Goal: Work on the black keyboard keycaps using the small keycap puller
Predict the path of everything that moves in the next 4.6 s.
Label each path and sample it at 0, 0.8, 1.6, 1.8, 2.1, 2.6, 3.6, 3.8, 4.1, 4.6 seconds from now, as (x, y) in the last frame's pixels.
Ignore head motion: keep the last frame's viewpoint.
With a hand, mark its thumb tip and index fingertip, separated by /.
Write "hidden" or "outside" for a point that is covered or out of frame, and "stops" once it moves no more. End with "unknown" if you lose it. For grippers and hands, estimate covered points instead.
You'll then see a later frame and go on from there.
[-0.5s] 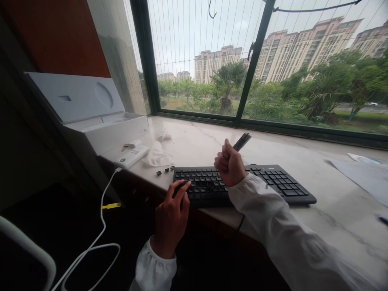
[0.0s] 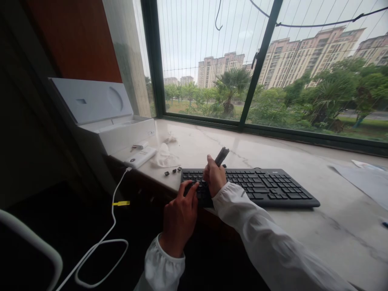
black keycap puller tool: (219, 159) (210, 157) (209, 157) (209, 157) (206, 157) (203, 157) (200, 168) (200, 171) (212, 159) (240, 156)
left hand: (194, 196)/(199, 183) (194, 196)/(198, 185) (194, 195)/(199, 184) (194, 195)/(199, 184) (193, 195)/(199, 184) (194, 195)/(199, 184) (197, 194)/(197, 188) (197, 193)/(195, 185) (198, 192)/(198, 184) (202, 188)/(201, 179)
right hand: (208, 155)/(212, 169) (200, 155)/(204, 168) unknown

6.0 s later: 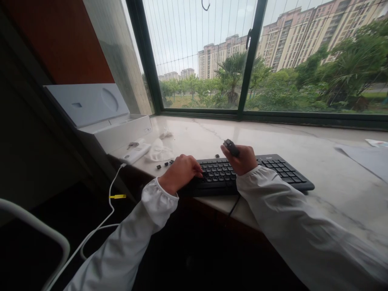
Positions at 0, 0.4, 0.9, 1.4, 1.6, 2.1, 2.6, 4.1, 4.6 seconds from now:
black keycap puller tool: (232, 149) (233, 148) (227, 152) (226, 153) (226, 153) (219, 158) (209, 182) (229, 151) (227, 153)
left hand: (200, 172)/(204, 173) (201, 174)/(204, 172) (195, 173)/(201, 178) (195, 172)/(201, 177) (195, 173)/(203, 179) (186, 168)/(191, 167) (179, 180)/(185, 174) (183, 182)/(176, 176) (182, 175)/(181, 171)
right hand: (222, 149)/(231, 160) (223, 148)/(232, 160) (219, 153)/(224, 161) (218, 153)/(222, 161) (218, 154)/(222, 162) (216, 162)/(217, 166) (219, 181)/(201, 174) (230, 154)/(228, 154) (228, 156)/(227, 155)

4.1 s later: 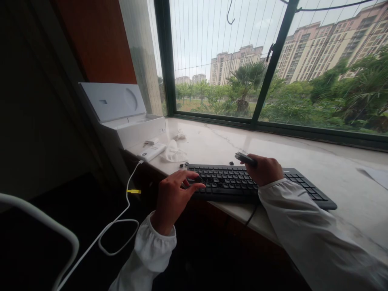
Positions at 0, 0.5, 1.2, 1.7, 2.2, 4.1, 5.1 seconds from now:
black keycap puller tool: (246, 159) (244, 161) (242, 161) (242, 161) (241, 161) (238, 162) (238, 162)
left hand: (204, 185)/(197, 178) (201, 178)/(200, 173) (210, 180)/(212, 178) (211, 180)/(212, 177) (211, 183)/(210, 178) unknown
right hand: (248, 162)/(245, 162) (246, 164)/(244, 163) (244, 163)/(244, 164) (246, 163)/(245, 163) (245, 164)/(243, 163) (241, 165)/(239, 165) (240, 166)/(237, 165)

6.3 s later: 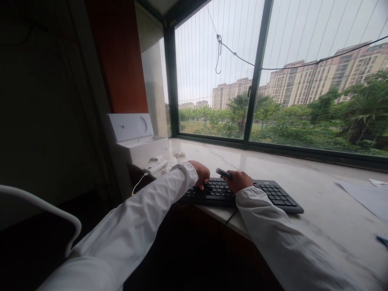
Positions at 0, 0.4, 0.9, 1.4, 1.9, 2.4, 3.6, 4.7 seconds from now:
left hand: (201, 192)/(202, 183) (203, 190)/(204, 187) (200, 189)/(205, 189) (200, 188)/(205, 189) (199, 187)/(203, 189) (206, 195)/(207, 190) (201, 189)/(204, 188) (200, 187)/(202, 184)

